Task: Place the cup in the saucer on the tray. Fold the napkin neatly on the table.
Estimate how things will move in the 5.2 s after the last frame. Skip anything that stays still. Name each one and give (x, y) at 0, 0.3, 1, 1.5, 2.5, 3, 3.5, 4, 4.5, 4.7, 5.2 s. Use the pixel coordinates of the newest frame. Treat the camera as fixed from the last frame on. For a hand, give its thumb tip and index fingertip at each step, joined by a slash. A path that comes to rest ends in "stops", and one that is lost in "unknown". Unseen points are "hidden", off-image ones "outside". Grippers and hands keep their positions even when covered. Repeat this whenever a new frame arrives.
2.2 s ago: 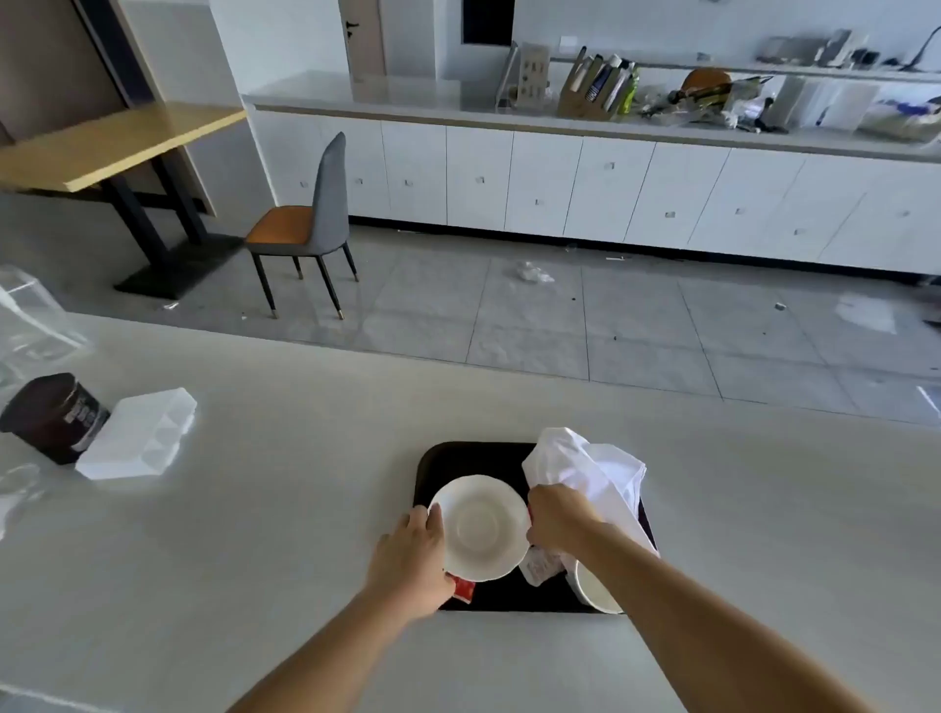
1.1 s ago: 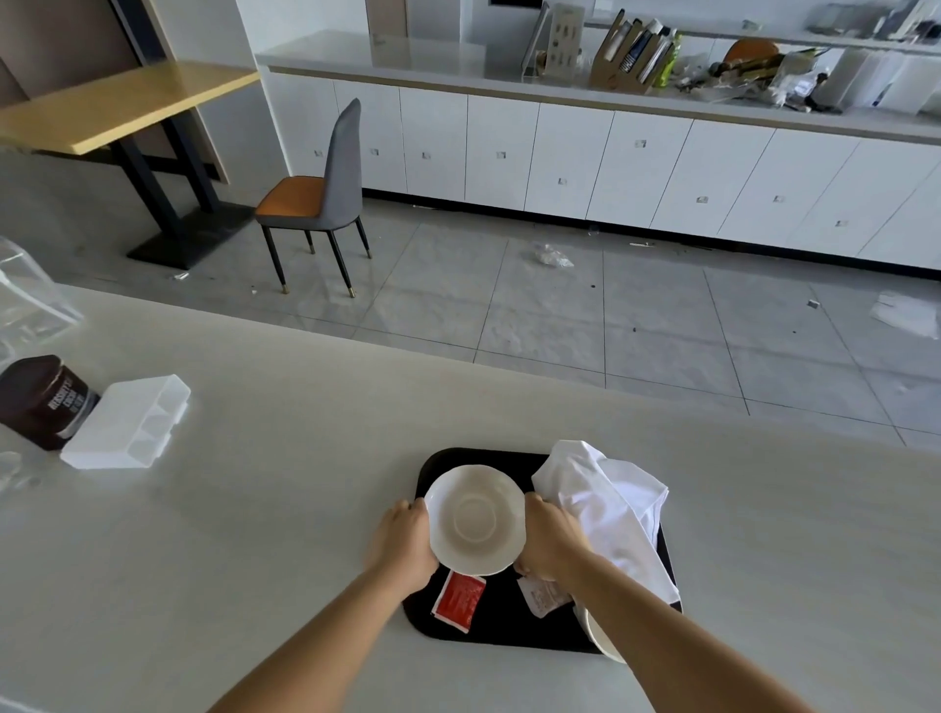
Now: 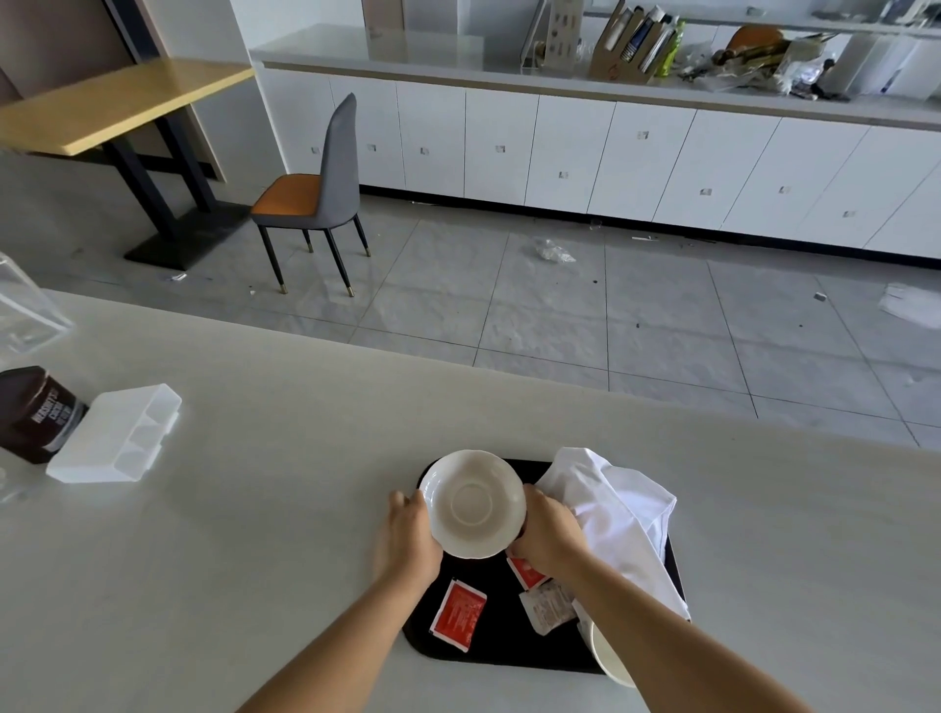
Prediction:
white cup: (607, 657) (607, 657) (607, 657) (624, 642) (553, 527) (479, 488) (475, 490) stops
white cloth napkin: (616, 522) (616, 522) (616, 522) (616, 522) (616, 522) (616, 522) (616, 522) (616, 522) (616, 522) (616, 522) (621, 547)
left hand: (416, 533)/(429, 510) (409, 537)/(425, 522) (388, 575)/(386, 546) (384, 586)/(382, 546) (381, 583)/(381, 545) (379, 585)/(380, 545) (379, 585)/(380, 542) (379, 585)/(380, 543) (386, 575)/(388, 552) (499, 574)/(503, 557) (588, 538)/(568, 502)
right hand: (515, 542)/(517, 508) (518, 533)/(520, 509) (675, 656)/(681, 646) (647, 694)/(650, 699) (569, 563)/(570, 577) (497, 518)/(502, 537) (476, 522)/(486, 534) (461, 523)/(477, 530) (600, 538)/(601, 529) (643, 513)/(662, 491) (634, 520)/(631, 504)

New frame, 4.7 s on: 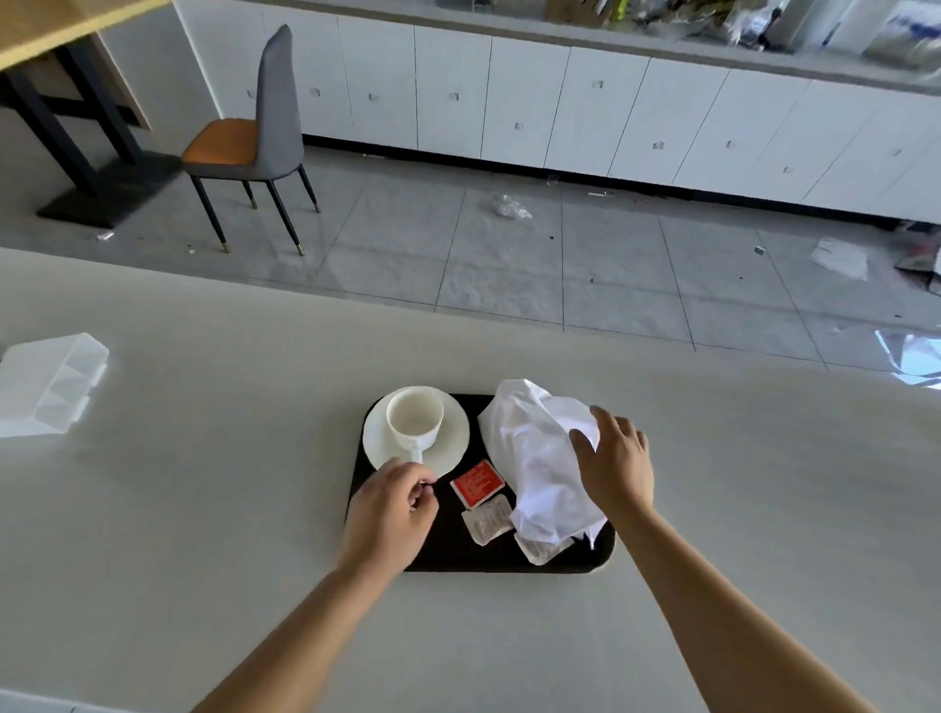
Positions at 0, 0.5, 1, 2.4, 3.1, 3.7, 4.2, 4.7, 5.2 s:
white cloth napkin: (541, 459) (559, 463) (713, 403) (845, 560) (848, 579) (850, 605) (816, 563) (835, 583) (867, 591)
left hand: (438, 491)/(441, 476) (524, 459)/(507, 428) (657, 416)/(662, 374) (664, 535)/(656, 535) (739, 564)/(705, 523) (727, 501)/(721, 501) (718, 553)/(704, 519) (728, 651)/(705, 572) outside/(712, 678)
right hand: (574, 433)/(593, 413) (567, 441)/(565, 427) (741, 396)/(749, 387) outside outside outside/(940, 558) (912, 622)/(928, 594) outside outside

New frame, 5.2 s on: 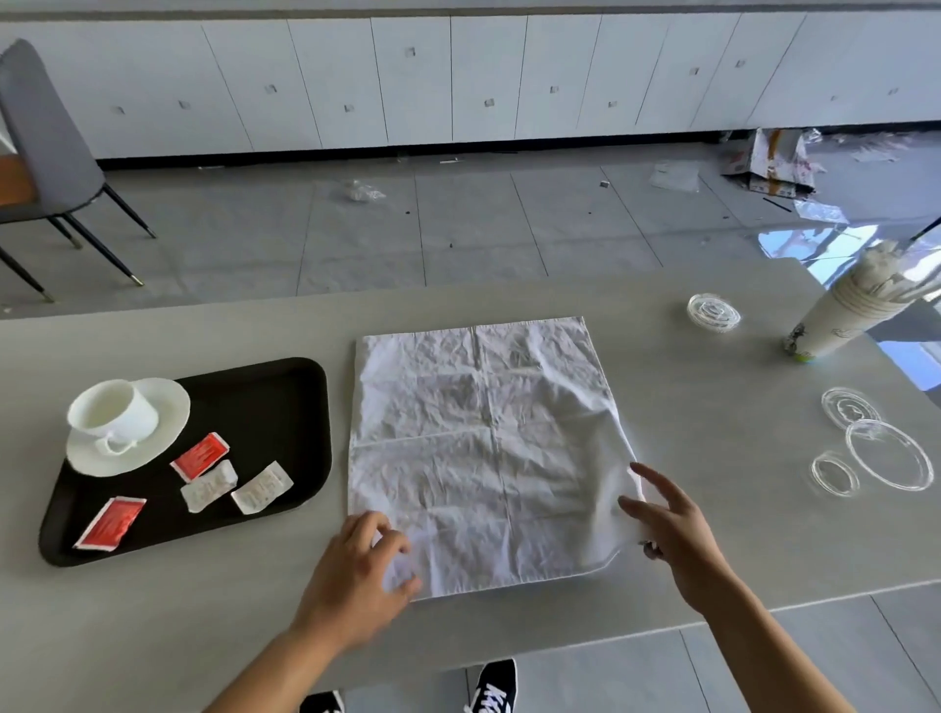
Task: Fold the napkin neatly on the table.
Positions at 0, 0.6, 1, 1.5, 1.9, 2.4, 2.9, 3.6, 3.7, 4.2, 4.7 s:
white cloth napkin: (488, 448) (490, 454) (489, 446) (492, 460) (494, 448) (484, 421) (484, 411) (486, 415) (486, 414) (486, 402) (484, 411)
left hand: (412, 600)/(402, 564) (358, 567)/(370, 563) (354, 540)/(362, 516) (345, 513)/(353, 506) (345, 455)/(348, 436) (349, 380)/(347, 366) (364, 351)/(362, 340) (364, 374)/(362, 354) (371, 383)/(369, 361) (423, 439)/(405, 406) (423, 440)/(402, 414)
right hand: (626, 507)/(626, 475) (673, 544)/(652, 536) (656, 521)/(659, 520) (663, 502)/(685, 524) (642, 436)/(660, 454) (621, 379)/(634, 393) (601, 360)/(614, 374) (599, 359)/(604, 362) (605, 364)/(609, 361) (445, 424)/(453, 393) (520, 433)/(540, 392)

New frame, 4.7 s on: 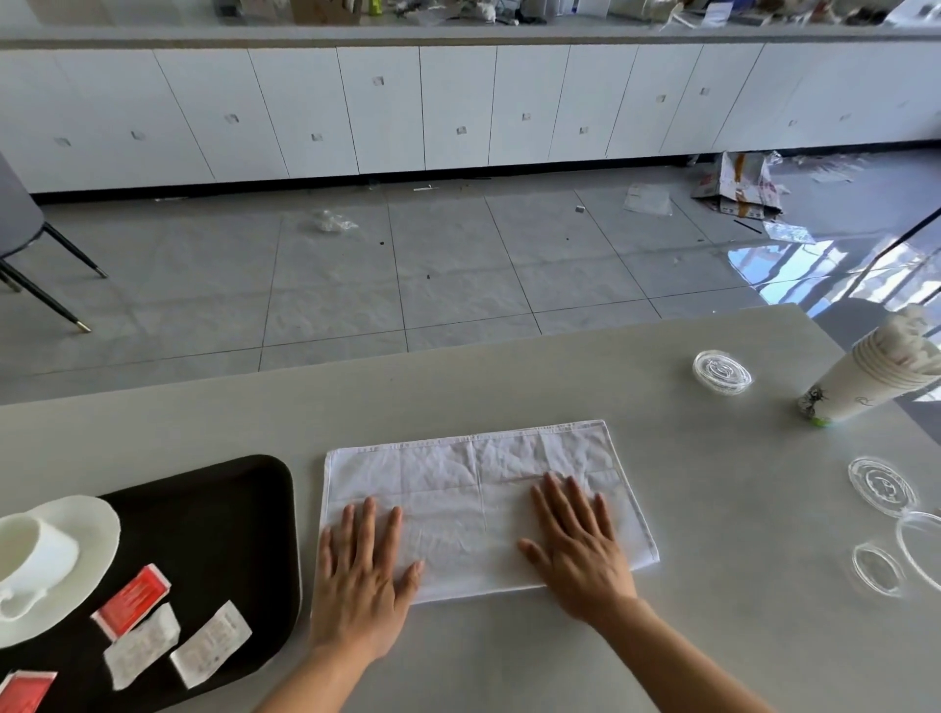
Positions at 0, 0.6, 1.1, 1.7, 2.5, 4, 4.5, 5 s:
white cloth napkin: (482, 513) (479, 540) (484, 544) (492, 551) (531, 548) (561, 524) (565, 530) (574, 533)
left hand: (412, 559)/(386, 519) (408, 592)/(381, 545) (351, 675)/(338, 689) (330, 659)/(324, 668) (408, 589)/(410, 574) (650, 591)/(660, 575) (668, 608)/(674, 591) (544, 550)/(518, 506)
right hand: (526, 540)/(545, 484) (593, 571)/(617, 510) (533, 580)/(543, 515) (538, 590)/(547, 522) (425, 500)/(435, 524) (599, 460)/(603, 467) (615, 471)/(619, 473) (617, 512)/(629, 471)

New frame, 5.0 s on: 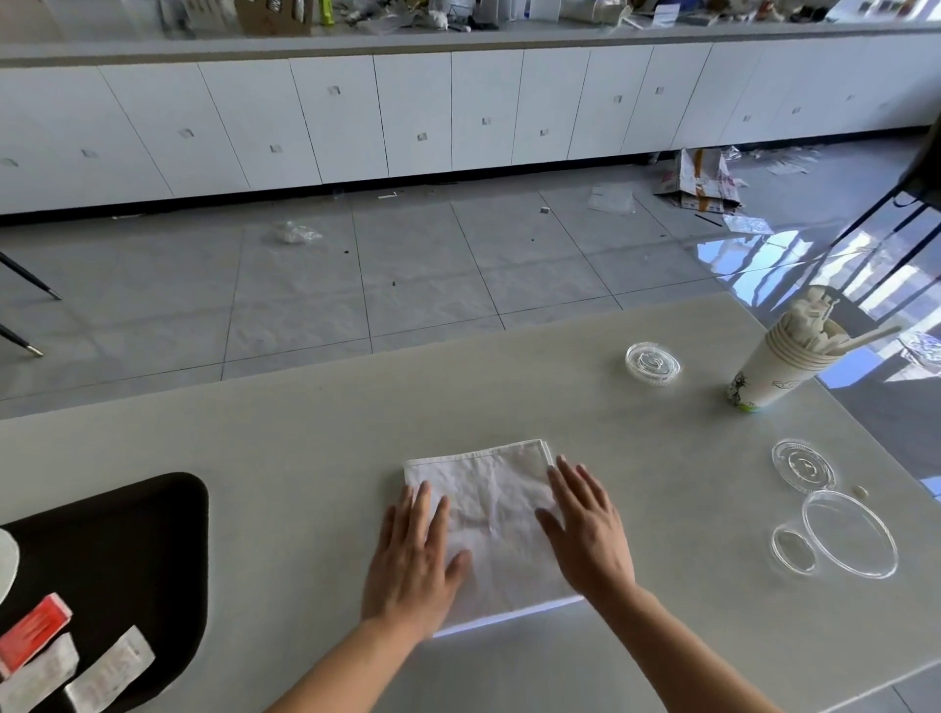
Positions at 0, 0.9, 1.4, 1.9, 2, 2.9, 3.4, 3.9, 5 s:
white cloth napkin: (494, 534) (485, 537) (478, 554) (479, 566) (478, 569) (460, 566) stops
left hand: (460, 553)/(439, 510) (425, 648)/(422, 643) (411, 640)/(405, 653) (395, 657)/(422, 632) (394, 653)/(412, 643) (374, 580)/(380, 586) (370, 570)/(377, 581) (430, 593)/(418, 541) (386, 610)/(350, 572)
right hand: (539, 510)/(552, 468) (545, 622)/(537, 581) (562, 624)/(550, 594) (564, 622)/(564, 620) (564, 625)/(563, 624) (515, 507)/(527, 499) (510, 499)/(519, 494) (460, 557)/(462, 510) (460, 562)/(462, 515)

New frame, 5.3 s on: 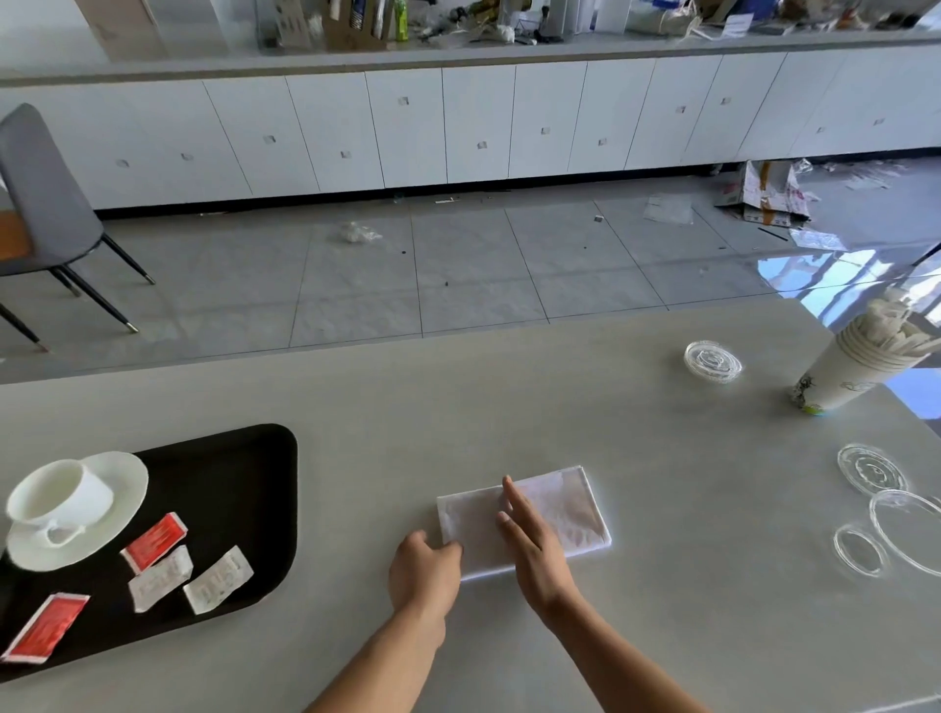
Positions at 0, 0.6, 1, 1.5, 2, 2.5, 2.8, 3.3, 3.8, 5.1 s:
white cloth napkin: (519, 522) (523, 521) (520, 528) (499, 521) (519, 531) (517, 531) (514, 534) (515, 535) (516, 544) (510, 546)
left hand: (454, 549)/(448, 549) (458, 540)/(462, 552) (453, 544)/(453, 556) (444, 515)/(446, 510) (489, 545)/(501, 533) (509, 581)/(522, 563) (526, 598)/(532, 583) (517, 625)/(516, 589) (513, 582)/(489, 530) (498, 570)/(492, 593)
right hand: (499, 517)/(504, 483) (514, 543)/(511, 496) (519, 575)/(519, 526) (568, 548)/(572, 539) (552, 562)/(560, 570) (554, 511)/(559, 530) (562, 522)/(565, 527) (554, 537)/(568, 541) (537, 549)/(532, 497) (550, 563)/(556, 566)

